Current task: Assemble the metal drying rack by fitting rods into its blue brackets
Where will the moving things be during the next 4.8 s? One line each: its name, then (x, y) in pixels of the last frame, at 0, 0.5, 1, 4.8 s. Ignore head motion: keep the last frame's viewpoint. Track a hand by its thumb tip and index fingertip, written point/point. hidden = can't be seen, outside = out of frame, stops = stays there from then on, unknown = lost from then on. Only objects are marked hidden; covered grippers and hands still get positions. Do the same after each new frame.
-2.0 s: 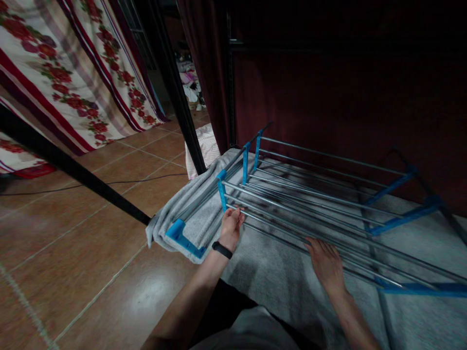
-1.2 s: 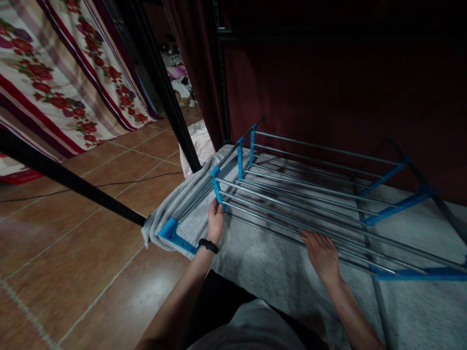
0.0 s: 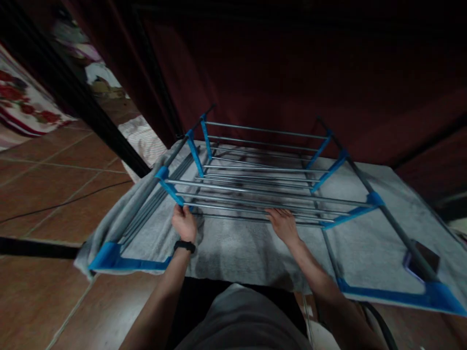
metal drying rack with blue brackets: (259, 190) (250, 185) (261, 189) (260, 184)
left hand: (183, 207)/(185, 207) (189, 216)/(187, 207) (190, 216)/(189, 209) (189, 211)/(182, 207)
right hand: (266, 215)/(262, 212) (250, 230)/(246, 221) (251, 223)/(245, 218) (278, 187)/(266, 185)

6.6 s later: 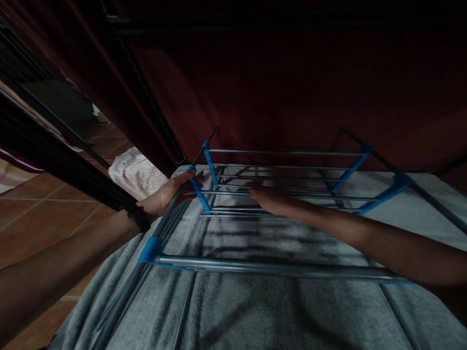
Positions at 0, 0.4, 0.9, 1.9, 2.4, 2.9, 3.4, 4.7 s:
metal drying rack with blue brackets: (274, 219) (275, 219) (276, 220) (281, 220) (281, 221) (283, 222) (281, 222) (272, 214)
metal rod: (277, 196) (263, 196) (277, 195) (281, 203) (280, 204) (282, 204) (280, 204) (283, 194)
right hand: (252, 198)/(250, 200) (251, 196)/(249, 199) (253, 198)/(250, 198) (243, 214)/(239, 209) (238, 209)/(237, 209) (237, 207)/(237, 209) (235, 206)/(233, 206) (411, 174)/(396, 181)

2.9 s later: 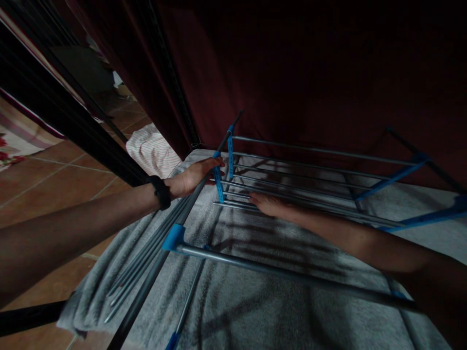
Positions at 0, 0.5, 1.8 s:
metal drying rack with blue brackets: (299, 224) (297, 224) (281, 211)
metal rod: (299, 204) (297, 204) (304, 194)
left hand: (225, 161)/(226, 166) (227, 159)/(226, 166) (342, 203)/(335, 203)
right hand: (250, 200)/(249, 202) (249, 199)/(245, 198) outside/(451, 200)

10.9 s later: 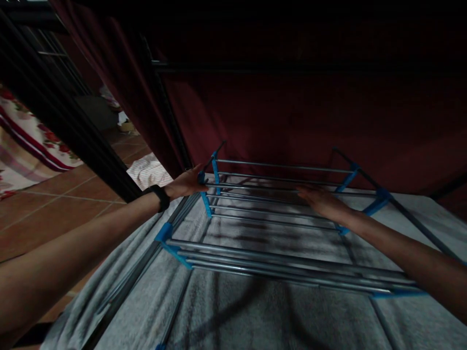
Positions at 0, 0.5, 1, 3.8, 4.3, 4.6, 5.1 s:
metal rod: (288, 190) (293, 188) (301, 187) (292, 189) (282, 187) (281, 186) (274, 185)
left hand: (211, 191)/(211, 168) (209, 194)/(215, 174) (209, 192)/(210, 178) unknown
right hand: (299, 194)/(289, 191) (303, 193)/(291, 186) (312, 194)/(299, 185) (302, 194)/(289, 187) (297, 193)/(286, 186) (292, 192)/(282, 187) (295, 193)/(287, 188)

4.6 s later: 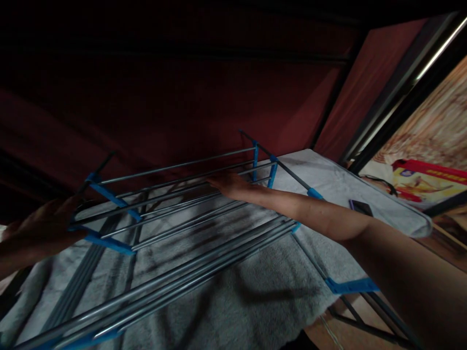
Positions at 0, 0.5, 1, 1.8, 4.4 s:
metal rod: (201, 185) (192, 187) (185, 189) (186, 188) (182, 189)
right hand: (213, 186)/(203, 184) (215, 186)/(208, 184) (270, 151)/(269, 155) (271, 156)/(269, 158) (269, 152)/(271, 155)

